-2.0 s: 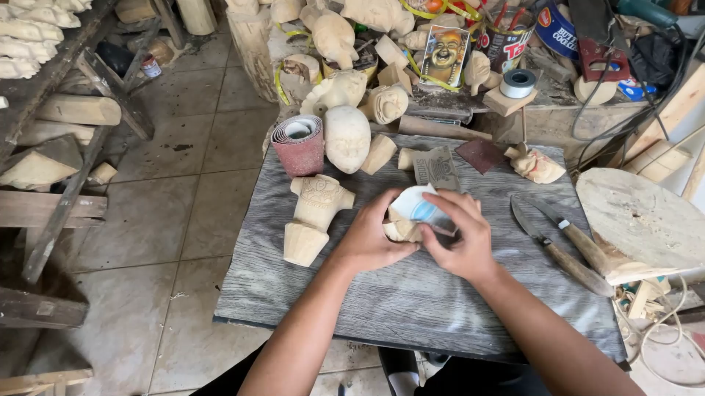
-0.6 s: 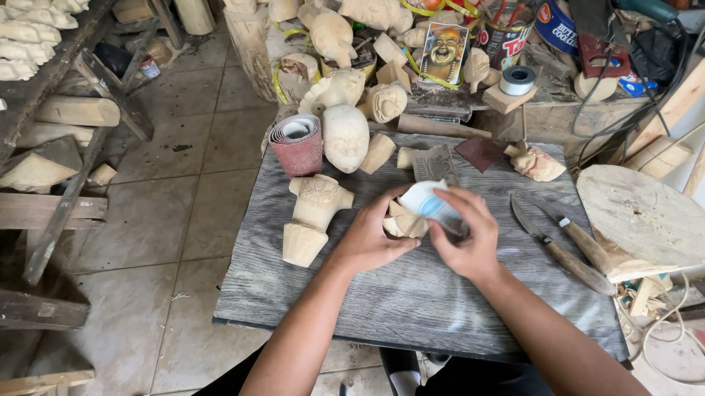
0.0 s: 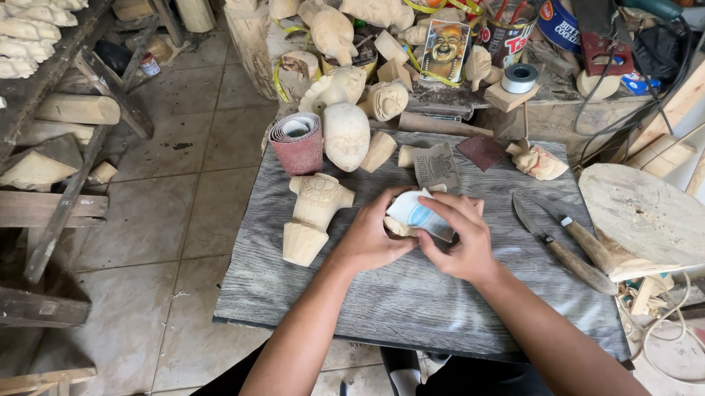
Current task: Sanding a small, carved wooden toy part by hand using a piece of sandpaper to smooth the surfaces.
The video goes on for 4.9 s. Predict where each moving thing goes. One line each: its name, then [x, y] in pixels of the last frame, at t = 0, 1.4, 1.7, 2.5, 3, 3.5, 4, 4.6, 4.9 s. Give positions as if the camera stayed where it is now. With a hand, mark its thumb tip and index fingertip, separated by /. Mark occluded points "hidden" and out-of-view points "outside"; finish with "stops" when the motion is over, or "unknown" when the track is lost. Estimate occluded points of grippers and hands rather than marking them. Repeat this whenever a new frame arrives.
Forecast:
small ridged wooden carving: [402, 224] [406, 225] [410, 220] [404, 226] [405, 223] [404, 224] [404, 220] [410, 213] [414, 211]
white and blue sandpaper piece: [420, 215] [426, 209] [435, 195] [423, 207] [425, 206] [425, 204] [430, 200] [444, 186] [456, 178]
left hand: [417, 243]/[413, 194] [417, 243]/[404, 208] [421, 243]/[405, 202] [419, 246]/[404, 208] [417, 244]/[403, 208] [418, 244]/[401, 207] [417, 243]/[399, 207] [414, 243]/[400, 200] [416, 243]/[401, 201]
right hand: [417, 231]/[422, 201] [422, 224]/[430, 195] [431, 209]/[440, 181] [417, 223]/[425, 192] [420, 221]/[428, 190] [419, 218]/[430, 188] [423, 215]/[435, 185] [440, 201]/[451, 172] [450, 193]/[462, 167]

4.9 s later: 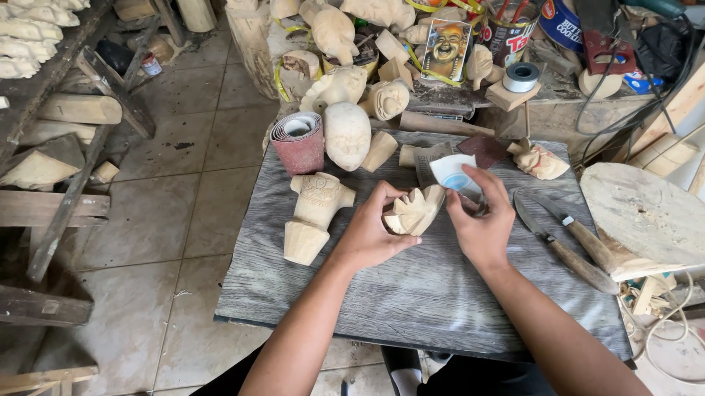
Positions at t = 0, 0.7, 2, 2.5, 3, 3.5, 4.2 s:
small ridged wooden carving: [415, 211] [412, 215] [417, 215] [416, 213] [410, 218] [401, 216] [397, 226]
white and blue sandpaper piece: [457, 178] [446, 188] [458, 176] [459, 183] [437, 197] [412, 217] [416, 212]
right hand: [451, 193]/[464, 167] [443, 201]/[458, 174] [454, 190]/[470, 166] [453, 199]/[476, 169] [445, 218]/[441, 197] [416, 232]/[408, 211] [414, 231]/[413, 204]

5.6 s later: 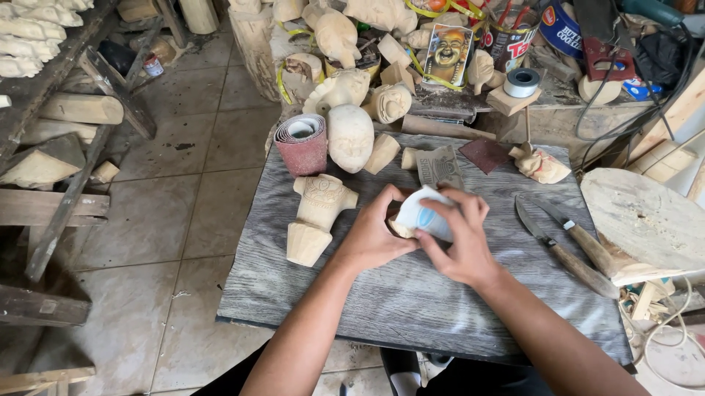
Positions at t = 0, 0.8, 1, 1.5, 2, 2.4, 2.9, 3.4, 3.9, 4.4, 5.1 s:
small ridged wooden carving: [402, 225] [406, 222] [412, 215] [409, 219] [403, 221] [408, 218] [410, 214] [409, 212] [406, 217] [404, 225] [409, 223]
white and blue sandpaper piece: [425, 215] [430, 202] [446, 185] [440, 197] [428, 204] [440, 190] [445, 187] [445, 185] [430, 201] [422, 211] [429, 201]
left hand: [418, 242]/[407, 208] [420, 242]/[404, 203] [422, 239]/[405, 198] [421, 242]/[406, 201] [419, 244]/[404, 204] [419, 241]/[404, 200] [419, 241]/[402, 198] [416, 241]/[401, 195] [418, 243]/[412, 196] [408, 242]/[414, 203] [409, 241]/[414, 202]
right hand: [417, 231]/[424, 200] [423, 219]/[427, 193] [442, 203]/[448, 178] [434, 214]/[444, 188] [424, 221]/[424, 193] [437, 210]/[436, 182] [439, 208]/[440, 180] [443, 208]/[439, 183] [430, 219]/[422, 214] [424, 226]/[416, 222] [432, 214]/[422, 212]

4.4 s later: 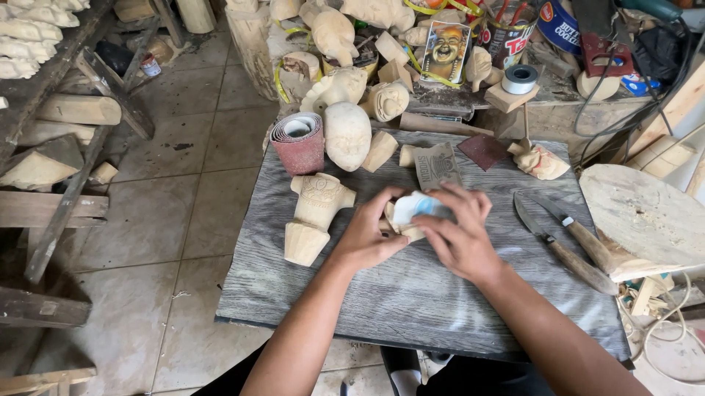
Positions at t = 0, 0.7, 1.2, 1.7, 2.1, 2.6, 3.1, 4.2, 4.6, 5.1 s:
white and blue sandpaper piece: [420, 209] [427, 199] [433, 193] [446, 192] [416, 213] [420, 206] [421, 203] [438, 189] stops
right hand: [422, 224]/[413, 220] [429, 212]/[419, 210] [435, 206]/[425, 206] [448, 202]/[437, 200] [419, 222]/[410, 222] [423, 216]/[416, 214] [423, 216]/[415, 213] [441, 202]/[434, 199] stops

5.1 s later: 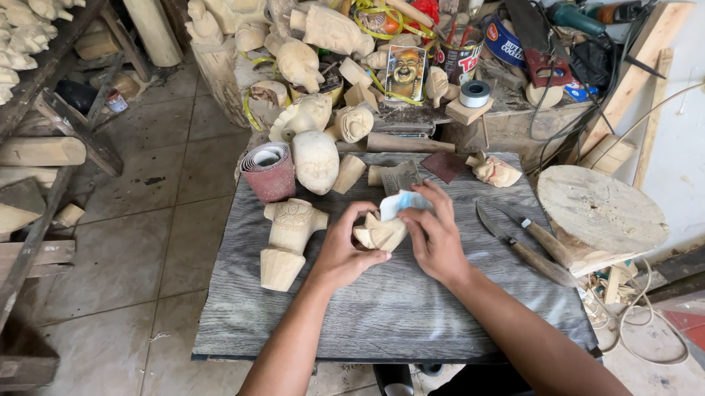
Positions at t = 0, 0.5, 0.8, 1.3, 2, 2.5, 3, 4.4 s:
white and blue sandpaper piece: [403, 204] [393, 216] [402, 203] [398, 207] [406, 200] [403, 203] [405, 202] [396, 209]
right hand: [407, 216]/[400, 213] [396, 226]/[389, 224] [407, 215]/[401, 212] [403, 219]/[397, 216] [410, 211]/[403, 208] [407, 214]/[401, 210] [408, 214]/[402, 210] [401, 221]/[395, 218]

